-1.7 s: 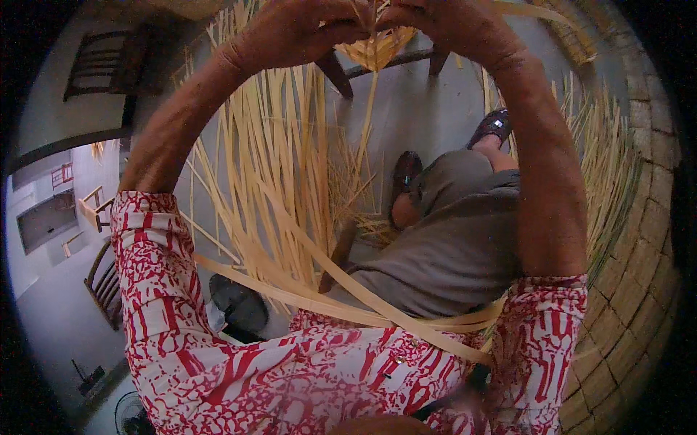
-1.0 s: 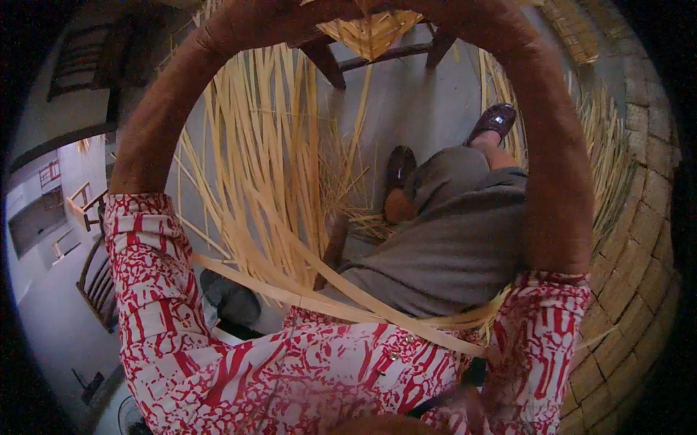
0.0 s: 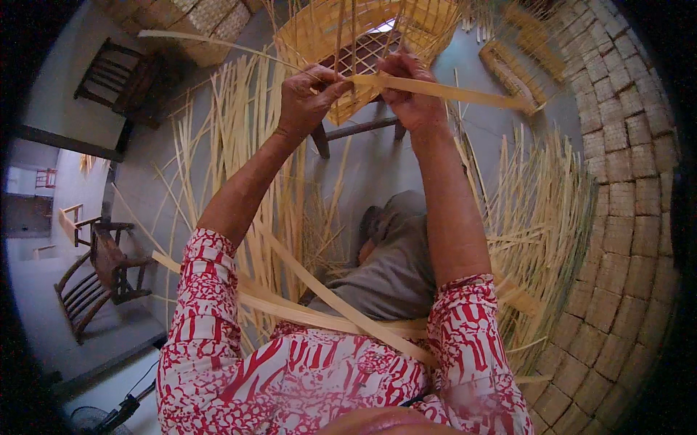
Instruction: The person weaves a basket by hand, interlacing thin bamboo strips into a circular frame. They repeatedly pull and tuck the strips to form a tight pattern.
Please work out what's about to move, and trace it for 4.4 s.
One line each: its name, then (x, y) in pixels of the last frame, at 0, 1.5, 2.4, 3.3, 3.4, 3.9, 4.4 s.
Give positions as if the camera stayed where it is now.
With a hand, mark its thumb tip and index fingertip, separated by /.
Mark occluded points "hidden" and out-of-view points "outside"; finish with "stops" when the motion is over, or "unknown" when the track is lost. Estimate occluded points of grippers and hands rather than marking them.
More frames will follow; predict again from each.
partly woven bamboo basket: (365, 38) (356, 23) (358, 17) (345, 38) (351, 41) (351, 64) (348, 52)
wide flat bamboo strip: (441, 90) (464, 100) (469, 41) (422, 20) (417, 23) (417, 43) (399, 64)
thin narrow bamboo strip: (261, 54) (313, 63) (313, 58) (278, 58) (275, 62) (266, 75) (286, 67)
left hand: (346, 84)/(342, 80) (336, 60)/(330, 57) (323, 53)/(318, 50) (297, 56)/(292, 60) (289, 60)/(285, 63) (281, 73)/(281, 73) (262, 73)/(243, 56)
right hand: (409, 59)/(395, 57) (460, 24)/(435, 24) (454, 47)/(436, 35) (397, 36)/(390, 27) (397, 43)/(391, 39) (454, 42)/(440, 33) (428, 59)/(420, 56)

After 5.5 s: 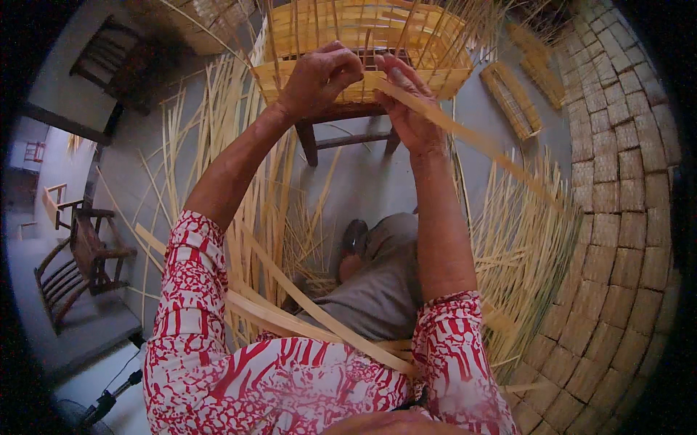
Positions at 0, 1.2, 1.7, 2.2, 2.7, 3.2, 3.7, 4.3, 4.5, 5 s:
partly woven bamboo basket: (365, 46) (365, 51) (341, 87) (335, 68) (337, 50) (343, 55) (344, 61) (349, 52) (339, 63) (346, 99)
wide flat bamboo strip: (441, 120) (420, 97) (431, 121) (418, 100) (428, 159) (435, 162) (478, 114) (448, 123) (428, 90) (464, 152)
thin narrow bamboo strip: (261, 74) (270, 66) (313, 97) (291, 81) (267, 78) (398, 85) (406, 84) (390, 77) (380, 84) hidden
left hand: (358, 73)/(356, 71) (355, 80)/(353, 70) (306, 107)/(304, 87) (368, 97)/(365, 90) (375, 90)/(370, 85) (378, 89)/(371, 84) (376, 71)/(369, 70) (354, 81)/(362, 74) (341, 83)/(345, 80) (300, 97)/(300, 87)
right hand: (403, 73)/(393, 58) (374, 78)/(373, 75) (419, 105)/(412, 104) (433, 110)/(431, 106) (389, 79)/(391, 51) (427, 76)/(434, 68) (463, 98)/(451, 93) (436, 78)/(424, 76) (396, 92)/(440, 70) (397, 117)/(397, 113)

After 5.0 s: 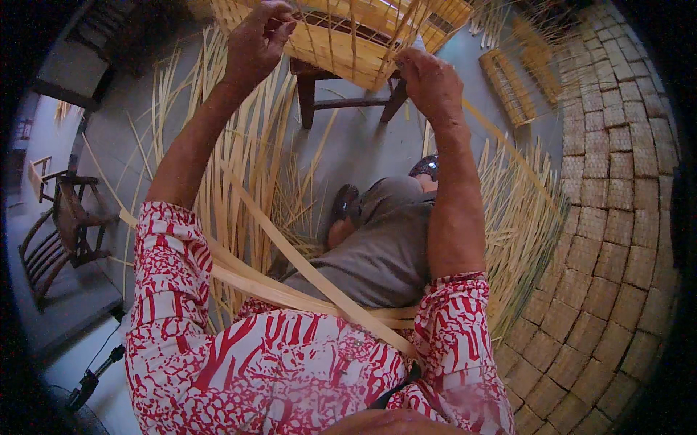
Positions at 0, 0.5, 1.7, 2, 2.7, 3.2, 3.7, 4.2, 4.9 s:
partly woven bamboo basket: (348, 33) (362, 35) (358, 79) (368, 79) (362, 45) (346, 28) (347, 20) (351, 15) (350, 26)
wide flat bamboo strip: (474, 111) (483, 99) (393, 78) (442, 102) (422, 67) (455, 147) (416, 172) (449, 155) (453, 39)
thin narrow bamboo strip: hidden hidden (473, 113) (467, 115) (377, 84) (407, 86) (438, 89) (458, 61) (439, 62)
left hand: (294, 25)/(296, 15) (358, 55)/(358, 48) (343, 132)/(349, 123) (354, 145)/(363, 127) (344, 75)/(339, 74) (340, 76)/(338, 67) (340, 72)/(341, 61) (345, 69)/(345, 54) (342, 56)/(334, 53)
right hand: (405, 60)/(404, 57) (382, 56)/(378, 49) (368, 124)/(378, 121) (368, 135)/(372, 129) (396, 85)/(389, 81) (384, 50)/(371, 43) (385, 46)/(386, 36) (432, 31)/(423, 28) (462, 46)/(449, 45)

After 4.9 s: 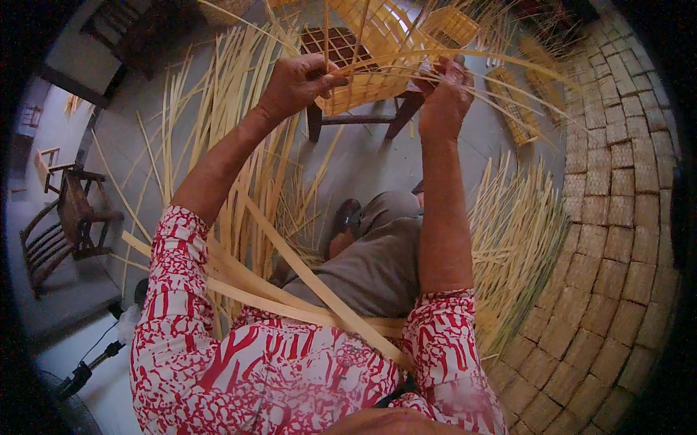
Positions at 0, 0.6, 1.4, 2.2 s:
partly woven bamboo basket: (348, 49) (342, 63) (341, 50) (372, 21)
wide flat bamboo strip: (446, 52) (440, 76) (419, 81) (431, 79)
thin narrow bamboo strip: (436, 76) (377, 80) hidden hidden
left hand: (343, 78)/(337, 76) (297, 83)/(295, 83) (304, 78)/(266, 52) (322, 35)/(294, 27)
right hand: (457, 58)/(445, 59) (426, 72)/(415, 77) (416, 79)/(415, 73) (423, 75)/(419, 71)

